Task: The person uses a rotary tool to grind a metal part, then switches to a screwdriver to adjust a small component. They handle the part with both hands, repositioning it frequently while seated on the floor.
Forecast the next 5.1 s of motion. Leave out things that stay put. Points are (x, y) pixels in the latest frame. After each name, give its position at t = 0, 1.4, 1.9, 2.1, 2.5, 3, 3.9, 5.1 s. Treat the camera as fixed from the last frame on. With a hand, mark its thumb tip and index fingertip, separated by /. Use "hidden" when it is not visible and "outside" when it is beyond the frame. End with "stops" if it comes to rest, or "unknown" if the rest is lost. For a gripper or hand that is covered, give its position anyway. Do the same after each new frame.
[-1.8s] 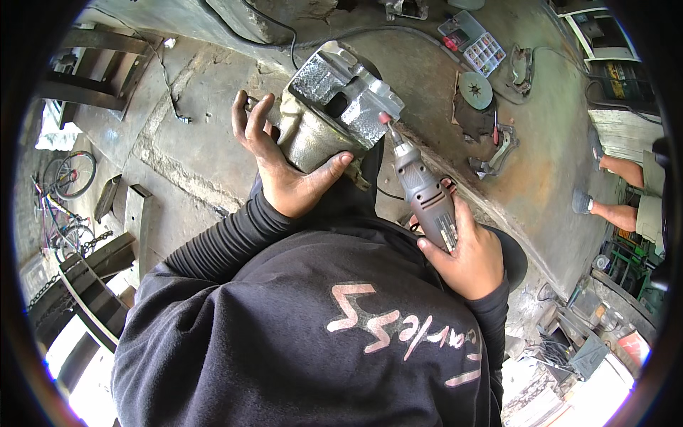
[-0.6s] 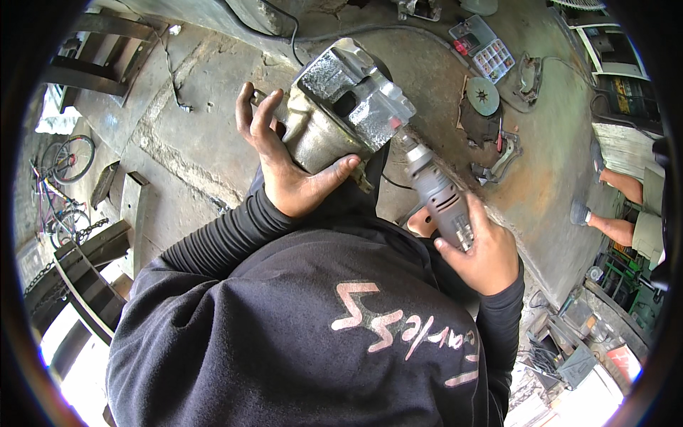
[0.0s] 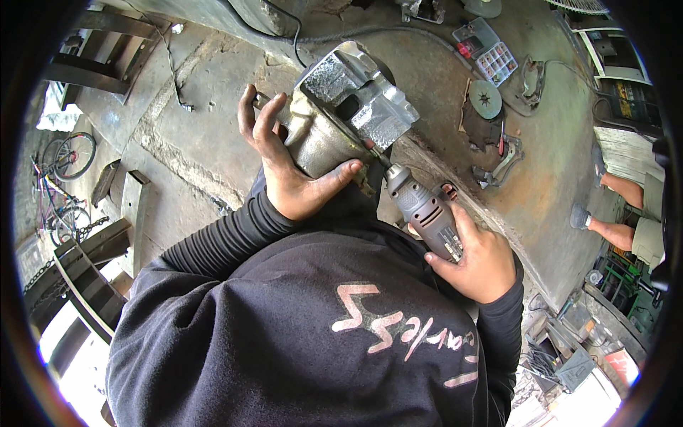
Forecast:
silver metal brake caliper: (341, 113) (338, 114) (337, 114) (338, 113) (338, 112) (341, 116) (344, 139) (359, 148)
gray and orange corded rotary tool: (426, 215) (433, 187) (425, 196) (427, 191) (428, 179) (419, 186) (490, 236) (451, 152)
left hand: (356, 166)/(278, 95) (360, 171)/(283, 97) (360, 172)/(281, 99) (361, 171)/(282, 100) (362, 169)/(283, 98) (317, 145)/(262, 101) (333, 89)/(344, 57) (312, 110)/(326, 81)
right hand: (435, 250)/(458, 197) (446, 233)/(467, 173) (446, 239)/(464, 175) (446, 234)/(466, 171) (432, 224)/(461, 169) (412, 235)/(452, 186) (483, 305)/(477, 230) (505, 196)/(476, 139)

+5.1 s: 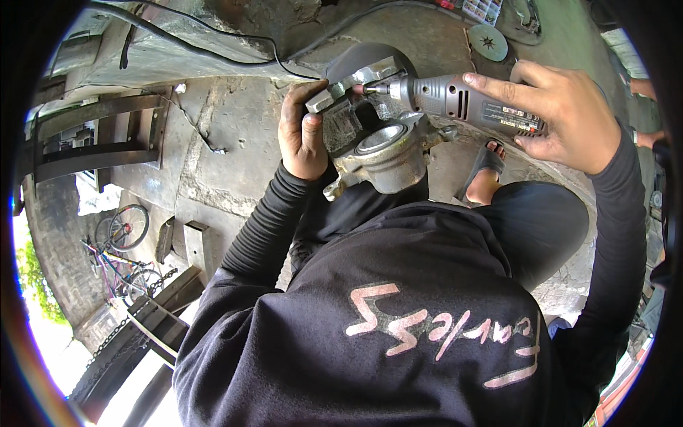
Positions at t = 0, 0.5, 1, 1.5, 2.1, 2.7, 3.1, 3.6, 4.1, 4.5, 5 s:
gray and orange corded rotary tool: (461, 102) (454, 91) (452, 97) (451, 100) (450, 99) (449, 100) (447, 102) (449, 95) (447, 88) (447, 92) (445, 85)
right hand: (536, 129)/(476, 79) (524, 108)/(465, 67) (536, 123)/(465, 73) (534, 123)/(463, 77) (535, 123)/(464, 74) (532, 125)/(461, 73) (528, 130)/(455, 74) (516, 116)/(450, 60) (513, 102)/(438, 54) (515, 112)/(449, 58) (518, 90)/(436, 52)

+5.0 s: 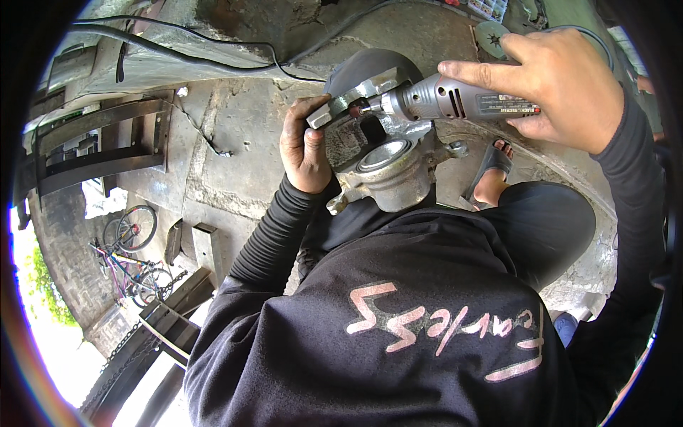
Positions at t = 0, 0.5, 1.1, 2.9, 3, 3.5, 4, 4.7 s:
silver metal brake caliper: (379, 144) (378, 145) (378, 143) (379, 153) (384, 144) (369, 130) (369, 129) (364, 136)
gray and orange corded rotary tool: (454, 100) (452, 96) (452, 103) (485, 246) (502, 192) (459, 112) (497, 132) (467, 96)
left hand: (316, 129)/(323, 98) (317, 132)/(323, 98) (315, 129)/(322, 98) (333, 177)/(323, 159) (333, 165)/(324, 152) (323, 150)/(310, 130) (327, 129)/(309, 99) (318, 118)/(330, 110)
right hand: (530, 104)/(445, 67) (528, 94)/(438, 62) (535, 113)/(450, 70) (517, 322)/(512, 204) (522, 270)/(501, 164) (486, 166)/(461, 96) (519, 188)/(500, 113) (498, 138)/(455, 75)

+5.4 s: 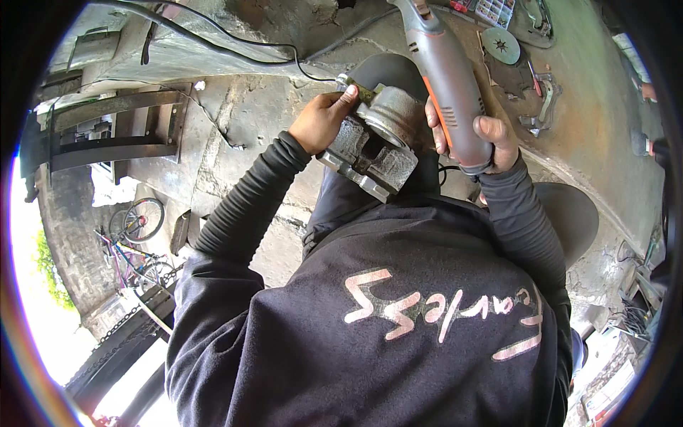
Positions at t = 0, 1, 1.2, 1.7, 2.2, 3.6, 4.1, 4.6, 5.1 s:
gray and orange corded rotary tool: (447, 81) (443, 207) (448, 208) (443, 204) (444, 206) (436, 210) stops
right hand: (487, 125)/(441, 64) (507, 240)/(458, 196) (512, 236)/(458, 196) (511, 231)/(455, 195) (509, 224)/(456, 196) (496, 247)/(452, 200) (494, 251)/(453, 199) (491, 245)/(448, 200) (490, 243)/(448, 201)

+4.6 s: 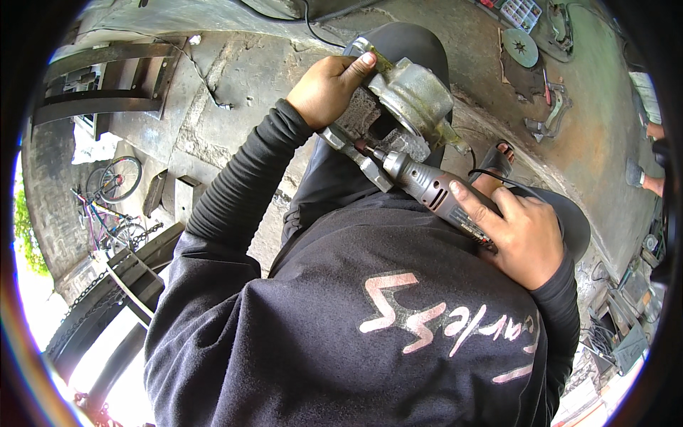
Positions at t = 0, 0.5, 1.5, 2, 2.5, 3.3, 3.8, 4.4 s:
silver metal brake caliper: (390, 116) (390, 118) (389, 116) (390, 118) (390, 117) (388, 113) (377, 101) (366, 114)
gray and orange corded rotary tool: (438, 194) (436, 195) (438, 195) (446, 200) (444, 199) (470, 204) (470, 179) (454, 199)
left hand: (374, 56)/(358, 78) (373, 58)/(357, 77) (373, 57)/(358, 77) (375, 58)/(361, 79) (377, 58)/(361, 79) (369, 54)/(359, 77) (354, 52)/(350, 67) (328, 70)/(329, 85)
right hand: (490, 241)/(457, 186) (490, 239)/(457, 187) (495, 228)/(459, 186) (501, 237)/(463, 187) (503, 237)/(465, 187) (509, 256)/(495, 183) (494, 235)/(488, 162) (511, 230)/(474, 190)

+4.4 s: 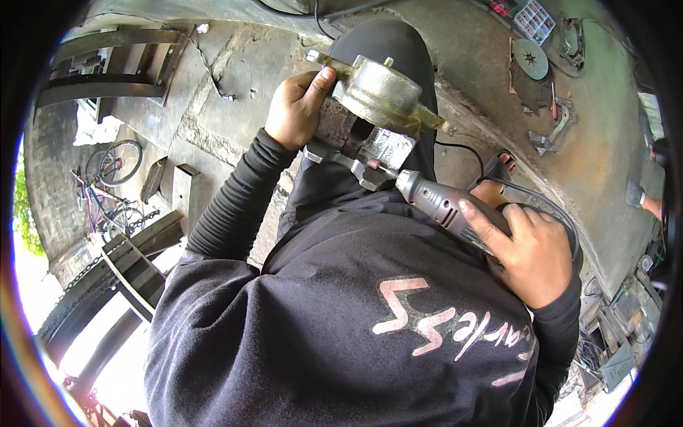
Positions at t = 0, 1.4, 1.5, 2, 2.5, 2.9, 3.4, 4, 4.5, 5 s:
gray and orange corded rotary tool: (450, 210) (444, 206) (440, 204) (455, 215) (448, 209) (454, 217) (451, 214) (449, 206) (445, 191) (451, 191)
right hand: (505, 245)/(471, 204) (503, 248)/(470, 210) (497, 240)/(463, 205) (499, 245)/(470, 208) (498, 243)/(466, 212) (499, 245)/(468, 214) (498, 244)/(465, 212) (499, 237)/(465, 206) (498, 226)/(459, 196) (504, 225)/(466, 196)

